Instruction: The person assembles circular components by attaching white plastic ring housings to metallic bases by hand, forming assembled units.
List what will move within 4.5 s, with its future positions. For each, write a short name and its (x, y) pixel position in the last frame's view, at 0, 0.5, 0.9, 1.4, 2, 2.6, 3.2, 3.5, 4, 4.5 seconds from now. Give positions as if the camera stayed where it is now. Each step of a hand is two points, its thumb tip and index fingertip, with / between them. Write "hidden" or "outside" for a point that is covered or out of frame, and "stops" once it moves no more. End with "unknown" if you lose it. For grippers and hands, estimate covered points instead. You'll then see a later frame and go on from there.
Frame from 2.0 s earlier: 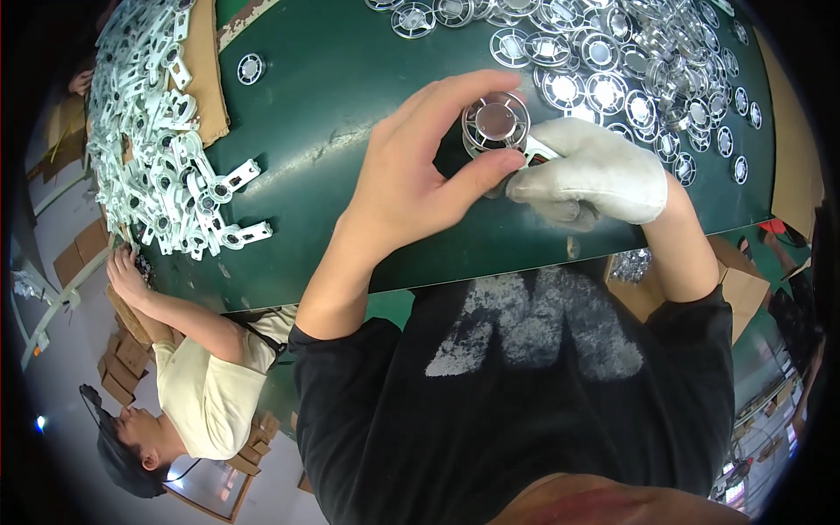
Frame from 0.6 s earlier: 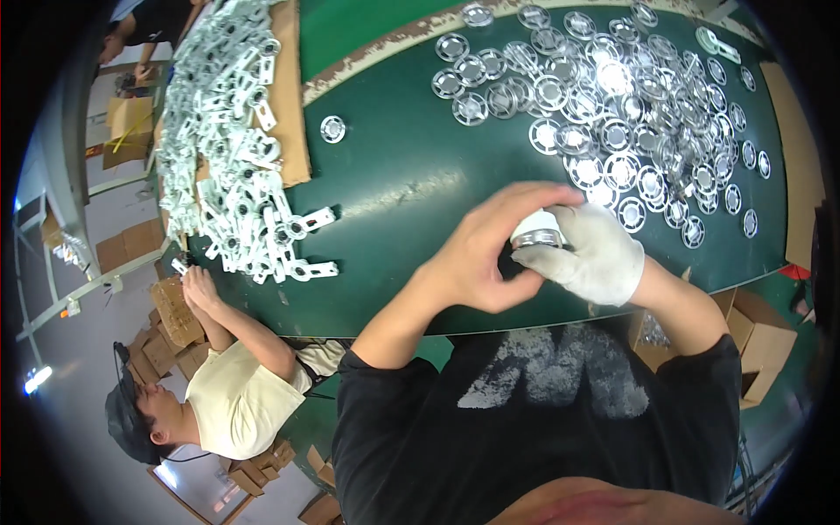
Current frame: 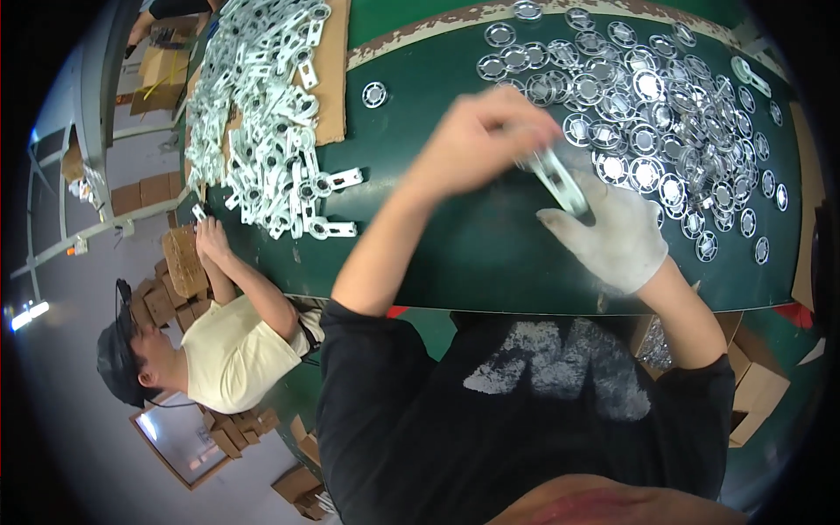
white plastic ring housing: (336, 181) (336, 181) (387, 159) (560, 184) (564, 200) (581, 210) (556, 181) hidden hidden hidden
round chrome grille: (374, 94) (374, 94) (374, 94) (434, 122) (539, 187) hidden hidden hidden hidden hidden
bunch of white plastic housings: (276, 184) (276, 184) (276, 184) (276, 184) (276, 184) (276, 184) (276, 184) (276, 184) (280, 172) (337, 169)
left hand: (540, 135)/(549, 130) (318, 171)/(310, 152) (378, 176)/(359, 158) (423, 107)/(407, 83) (542, 210)/(542, 157) (563, 229)/(565, 186) (544, 176)/(556, 155) (359, 16)/(367, 6) (280, 188)/(261, 182) (361, 158)/(312, 149)
right hand: (551, 211)/(562, 188) (549, 224)/(552, 202) (547, 233)/(548, 213) (560, 198)/(565, 170) (579, 214)/(570, 186) (552, 219)/(559, 222) (544, 214)/(560, 192) (560, 206)/(560, 184) (550, 229)/(548, 212) (553, 222)/(551, 207)

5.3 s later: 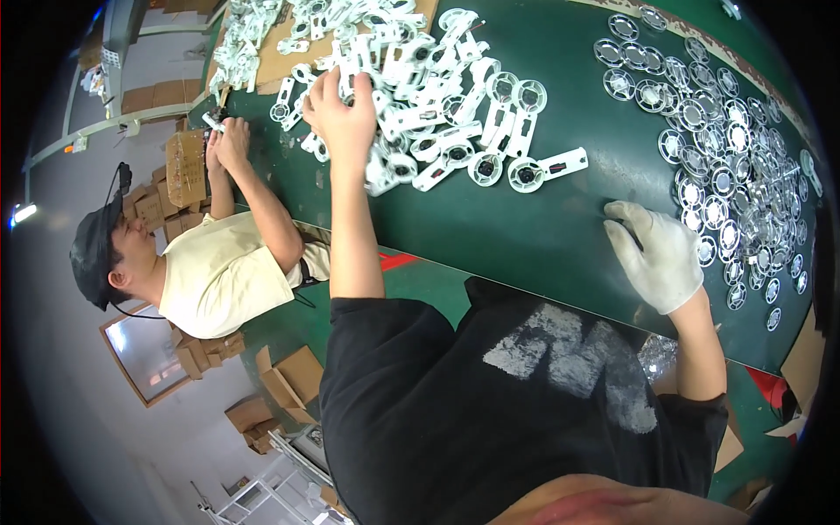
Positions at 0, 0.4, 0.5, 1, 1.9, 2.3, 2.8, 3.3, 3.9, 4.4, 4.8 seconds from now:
white plastic ring housing: (546, 169) (546, 169) (546, 169) (554, 209) (677, 162) (686, 145) (667, 172) (649, 197) (659, 210) (643, 186) hidden
round chrome grille: hidden hidden hidden hidden hidden (614, 177) (618, 177) (632, 179) (648, 203) (634, 194) hidden
bunch of white plastic housings: (409, 105) (433, 103) stops
left hand: (364, 78)/(338, 68) (282, 85)/(264, 86) (281, 101)/(261, 101) (326, 100)/(311, 87) (616, 137)/(610, 121) (615, 162)/(612, 147) (606, 194)/(623, 158) (613, 198)/(645, 179) (621, 216)/(649, 190) (642, 201)/(659, 183) outside
right hand: (614, 225)/(616, 211) (614, 222)/(610, 196) (600, 228)/(584, 193) (570, 222)/(553, 185) (663, 185)/(679, 155) (682, 163)/(695, 133) (671, 185)/(679, 159) (648, 200)/(655, 173) (631, 212)/(634, 207) (620, 208)/(639, 202) (641, 193)/(642, 174)

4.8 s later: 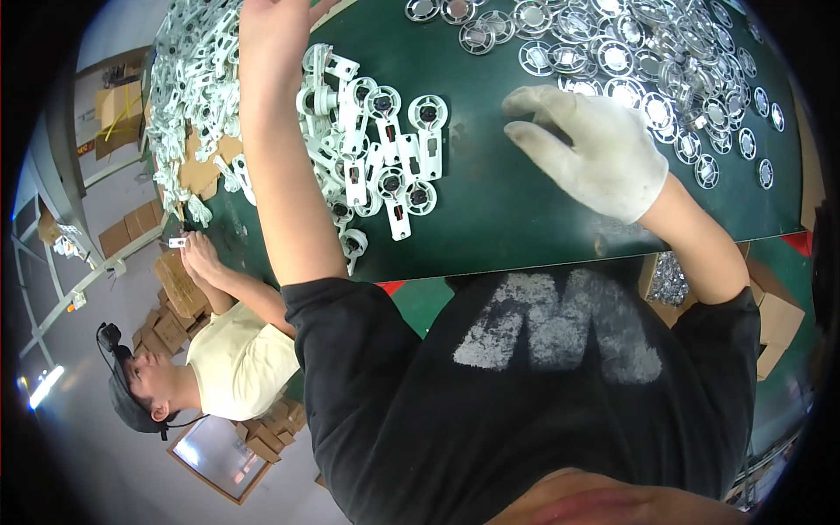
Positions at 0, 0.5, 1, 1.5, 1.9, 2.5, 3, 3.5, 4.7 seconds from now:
white plastic ring housing: (429, 133) (492, 103) (580, 46) (552, 131) (556, 140) (533, 118) (518, 125) hidden hidden
round chrome grille: (476, 38) (476, 38) (472, 27) (522, 123) (524, 137) (517, 135) (502, 140) hidden hidden
white plastic ring housing: (387, 122) (387, 122) (387, 122) (387, 122) (387, 122) (387, 122) (387, 122) (387, 122) (438, 64)
left hand: outside (489, 98)/(462, 77) (477, 43)/(469, 26) (536, 139)/(533, 79) (536, 181)/(549, 105) (534, 162)/(547, 82) (534, 144)/(535, 96) outside (438, 41)/(403, 20)
right hand: (516, 129)/(516, 107) (500, 145)/(516, 103) (568, 73)/(566, 66) (552, 160)/(557, 159) (556, 175)/(565, 170) (508, 145)/(518, 142) (512, 145)/(525, 123) (494, 380)/(506, 372) (481, 95)/(477, 21)

